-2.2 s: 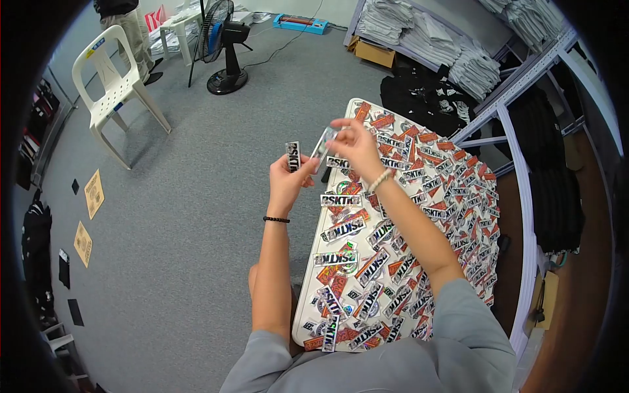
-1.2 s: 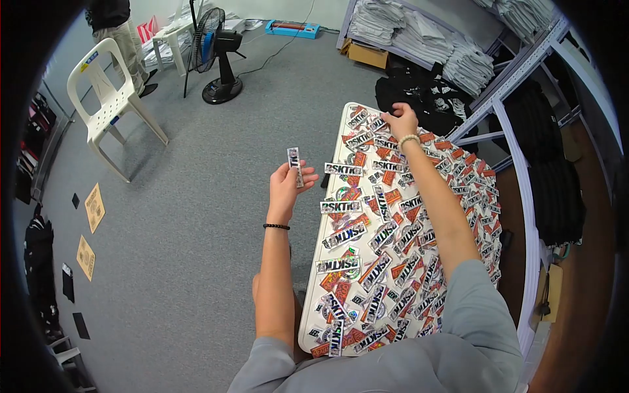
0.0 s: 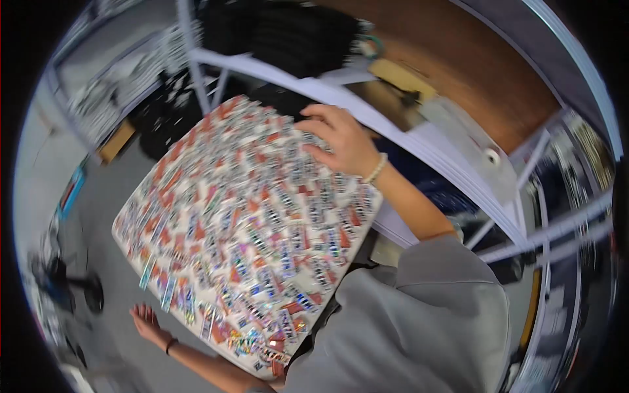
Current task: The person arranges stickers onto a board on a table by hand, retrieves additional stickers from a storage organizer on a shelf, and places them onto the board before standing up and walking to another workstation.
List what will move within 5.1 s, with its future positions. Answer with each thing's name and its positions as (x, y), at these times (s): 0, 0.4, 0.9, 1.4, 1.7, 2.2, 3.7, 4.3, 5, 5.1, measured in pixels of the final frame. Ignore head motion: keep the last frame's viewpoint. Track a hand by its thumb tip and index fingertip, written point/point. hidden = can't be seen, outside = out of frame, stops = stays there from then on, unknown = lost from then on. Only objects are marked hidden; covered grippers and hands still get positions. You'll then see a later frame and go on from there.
stack of small white stickers: hidden hidden hidden (443, 67) (305, 259) (208, 244) (150, 191) (160, 181) (168, 167) (170, 162)
clear plastic organizer lid: (469, 152) (467, 117) (472, 136) (466, 138) stops
left hand: (131, 309)/(135, 303) (156, 311)/(161, 308) (183, 322)/(182, 322) (151, 336)/(152, 334) (254, 251)/(299, 230) (213, 245)/(200, 236) (159, 186)/(152, 192) (165, 177)/(158, 180) (176, 167)/(169, 167) (180, 162)/(175, 163)
right hand: (309, 144)/(305, 124) (469, 98)/(470, 98) (434, 104)/(431, 102) (445, 71)/(443, 63) (331, 248)/(316, 253) (216, 226)/(209, 212) (155, 157)/(157, 153) (170, 151)/(168, 141) (182, 146)/(179, 138) (184, 146)/(181, 138)

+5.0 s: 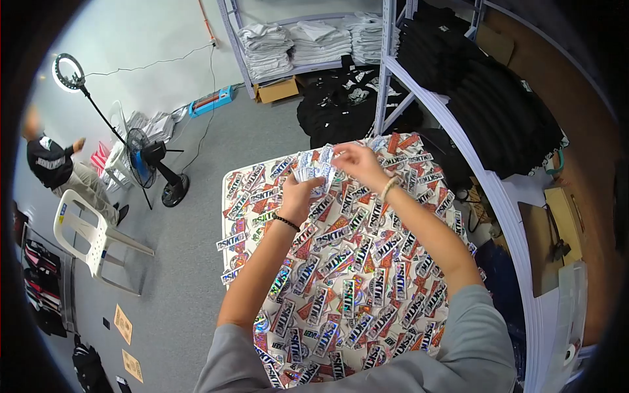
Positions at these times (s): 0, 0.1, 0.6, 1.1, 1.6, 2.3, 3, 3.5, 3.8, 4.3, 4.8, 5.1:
stack of small white stickers: (313, 172) (317, 169) (306, 184) (293, 216) (211, 333) (585, 278) hidden hidden hidden hidden hidden hidden
small white sticker: hidden (337, 168) (395, 142) (413, 138) hidden hidden hidden hidden hidden hidden hidden hidden
left hand: (321, 179)/(313, 171) (327, 178)/(322, 172) (314, 185)/(307, 180) (294, 212)/(298, 205) (210, 332)/(209, 308) outside/(380, 380) outside outside outside outside outside outside
right hand: (338, 161)/(340, 150) (340, 163)/(341, 152) (392, 132)/(396, 126) (410, 143)/(417, 137) (399, 182)/(405, 166) (586, 286)/(588, 281) (584, 262)/(591, 259) outside outside (342, 370)/(333, 364) (328, 382)/(327, 378) (260, 390)/(265, 390)

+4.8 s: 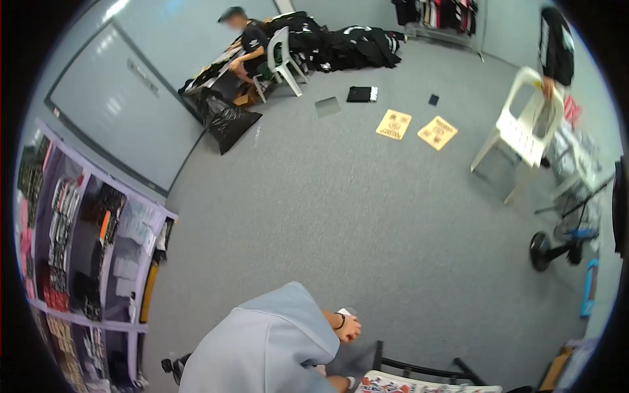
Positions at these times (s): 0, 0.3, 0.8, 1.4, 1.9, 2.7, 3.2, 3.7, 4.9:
left hand: (346, 342)/(348, 340) (356, 352)/(358, 352) (235, 225)/(239, 232) (98, 165)/(98, 163) (60, 166)/(56, 166) (88, 86)/(86, 77) (128, 76)/(125, 71) unknown
right hand: (347, 379)/(349, 377) (370, 361)/(369, 361) (396, 280)/(398, 283) (176, 15)/(175, 12) (123, 56)/(117, 55) (161, 50)/(158, 48) (285, 110)/(291, 111) unknown

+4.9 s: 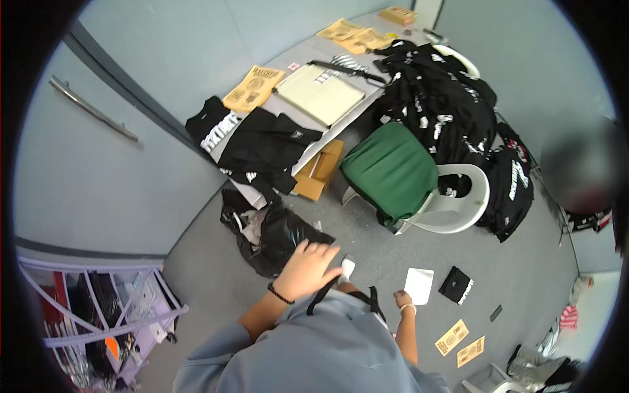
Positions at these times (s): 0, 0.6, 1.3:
left hand: (337, 272)/(333, 251) (320, 167)/(313, 163) (318, 140)/(317, 150)
right hand: (392, 292)/(396, 292) (390, 229)/(390, 232) (384, 154)/(385, 156)

